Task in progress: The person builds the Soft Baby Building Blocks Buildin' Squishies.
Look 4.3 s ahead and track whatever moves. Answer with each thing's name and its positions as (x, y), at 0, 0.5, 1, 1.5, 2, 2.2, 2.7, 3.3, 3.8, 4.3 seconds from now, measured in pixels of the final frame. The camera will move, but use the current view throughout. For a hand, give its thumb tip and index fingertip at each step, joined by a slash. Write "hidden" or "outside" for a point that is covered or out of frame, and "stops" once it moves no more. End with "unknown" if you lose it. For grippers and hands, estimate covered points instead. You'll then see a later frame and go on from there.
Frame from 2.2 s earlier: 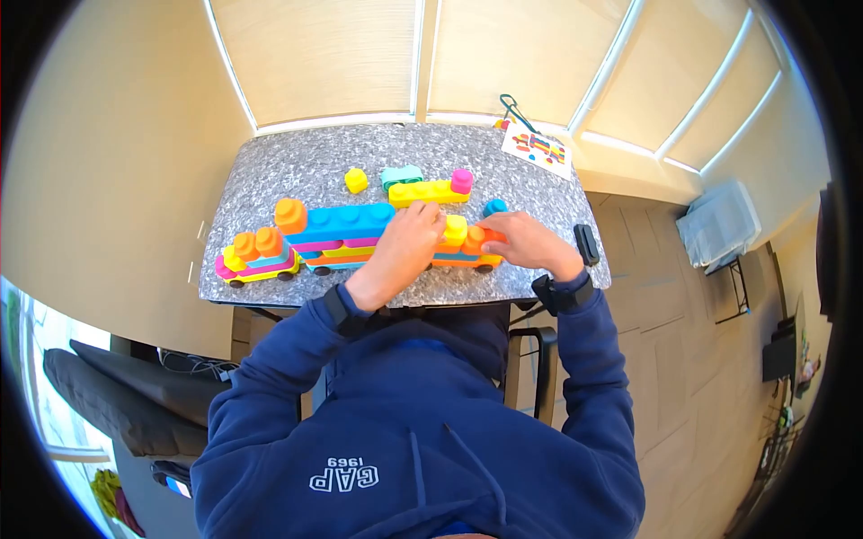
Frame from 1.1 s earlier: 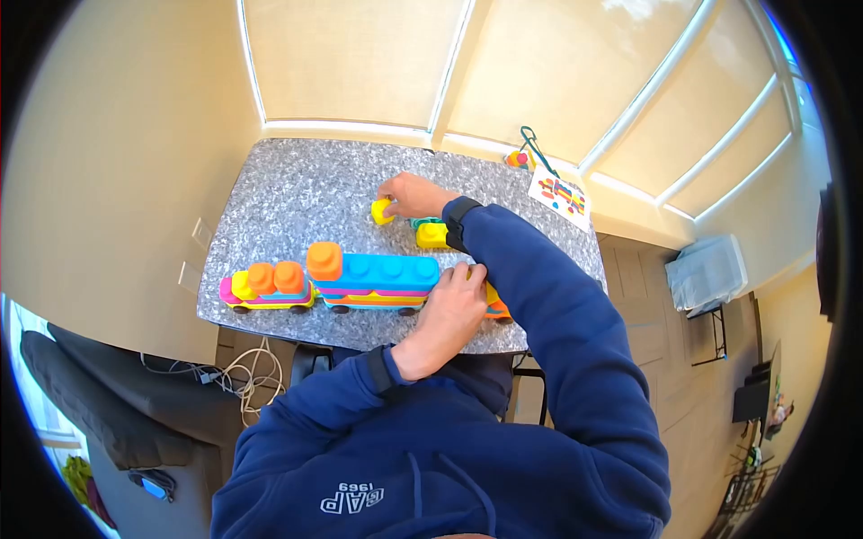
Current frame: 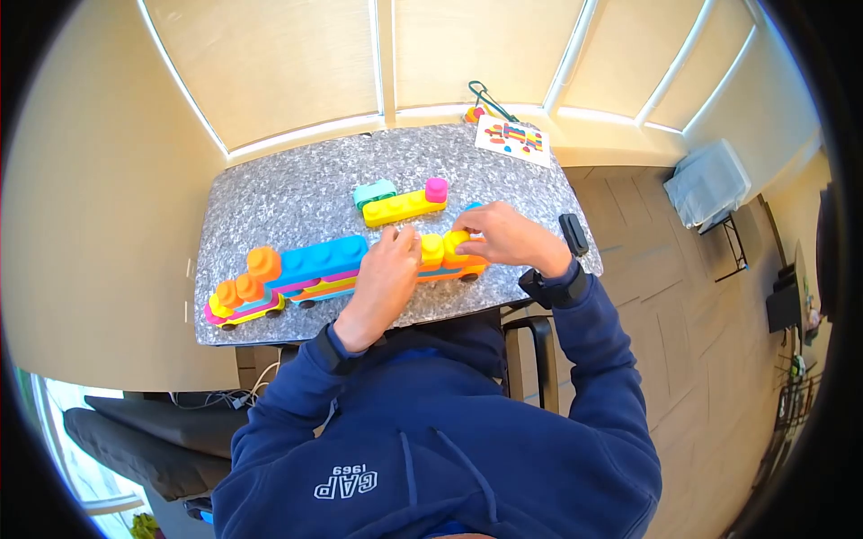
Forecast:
small blue block: (473, 208) (473, 208) (479, 211) (482, 236) (479, 245) (479, 245) (480, 252) stops
long yellow block with pink top piece: (406, 206) (406, 206) (406, 206) (406, 206) (406, 206) (406, 206) (406, 206) (405, 206) (415, 191) (443, 216)
colorful three-car block train: (340, 271) (342, 269) (342, 270) (339, 272) (337, 275) (336, 276) (338, 276) (338, 274) (337, 275) (368, 284)
left hand: (415, 260)/(414, 237) (413, 261)/(413, 238) (413, 260)/(412, 239) (411, 259)/(412, 240) (412, 258)/(410, 245) (411, 259)/(410, 246) (408, 259)/(409, 248) (412, 261)/(415, 240) (412, 260)/(415, 240) (400, 229)/(388, 185)
right hand: (463, 245)/(459, 231) (495, 205)/(486, 181) (485, 217)/(479, 196) (489, 245)/(482, 221) (486, 250)/(477, 228) (486, 251)/(475, 229) (481, 218)/(475, 194) (435, 208)/(432, 177) (450, 195)/(450, 167) (492, 225)/(495, 185)

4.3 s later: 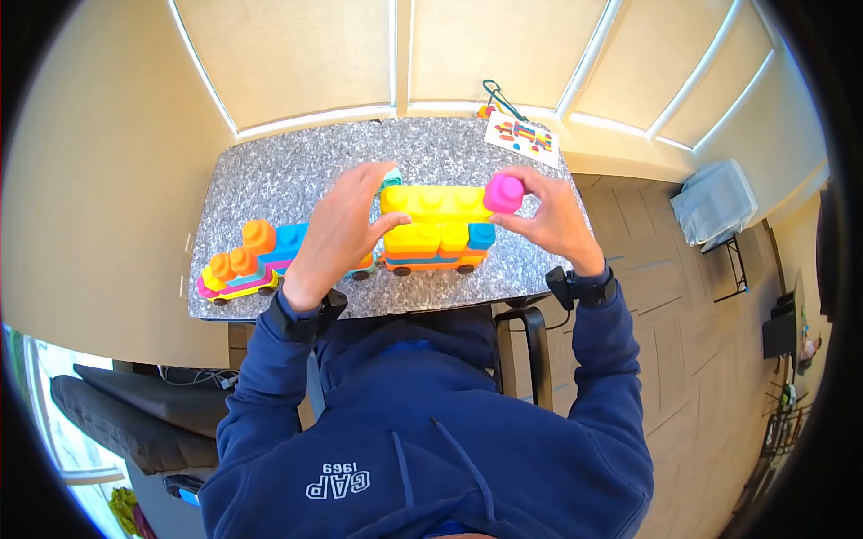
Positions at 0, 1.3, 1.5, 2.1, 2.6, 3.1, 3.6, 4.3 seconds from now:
long yellow block with pink top piece: (446, 203) (444, 225) (444, 226) (445, 228) (440, 226) stops
mint green two-stud block: (392, 178) (392, 178) (392, 178) (392, 178) (392, 178) (382, 180) (385, 184) (448, 205)
left hand: (401, 209)/(392, 164) (402, 229)/(403, 207) (403, 231)/(402, 210) (399, 227)/(401, 199) (393, 112)/(382, 93) (373, 178)/(370, 159) (377, 191)/(376, 171) (434, 220)/(446, 179)
right hand: (495, 214)/(500, 173) (486, 235)/(484, 195) (486, 238)/(482, 199) stops

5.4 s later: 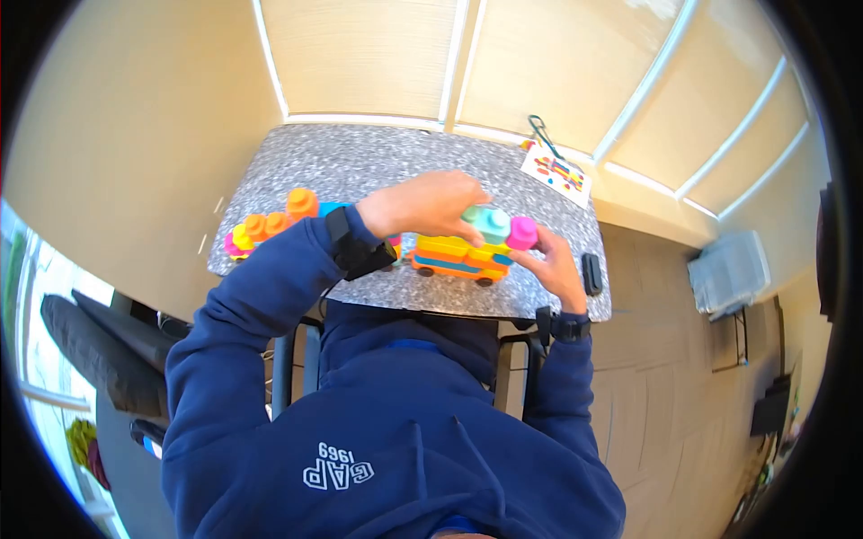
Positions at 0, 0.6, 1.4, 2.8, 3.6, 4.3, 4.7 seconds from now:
small yellow block: (479, 255) (479, 255) (511, 241) (522, 209) stops
small blue block: (502, 259) (502, 259) (531, 250) (543, 217) stops
long yellow block with pink top piece: (469, 240) (473, 239) (505, 225) (517, 193) stops
mint green two-stud block: (487, 224) (483, 224) (515, 211) (527, 177) stops
colorful three-car block train: (391, 247) (368, 239) (405, 223) (429, 181) stops
left hand: (464, 247)/(469, 213) (251, 241)/(235, 201) (303, 233)/(286, 213) (336, 194)/(311, 180) (378, 241)/(364, 267) (380, 253)/(370, 275) (379, 254)/(378, 271)
right hand: (507, 253)/(513, 224) (493, 270)/(504, 243) (518, 258)/(532, 238) (529, 228)/(543, 206) (479, 232)/(479, 260) (467, 253)/(468, 283) (461, 255)/(465, 286)

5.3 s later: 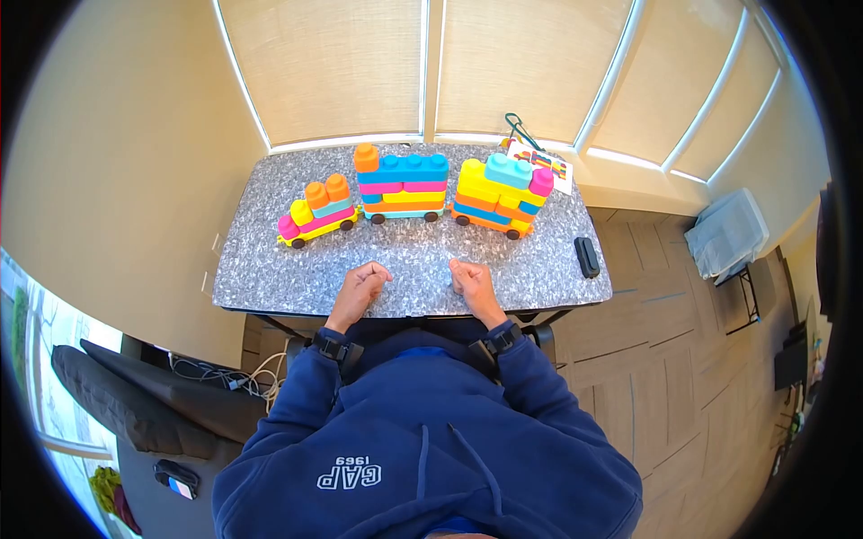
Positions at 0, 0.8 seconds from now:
right hand: (452, 257)/(462, 285) (465, 259)/(486, 271)

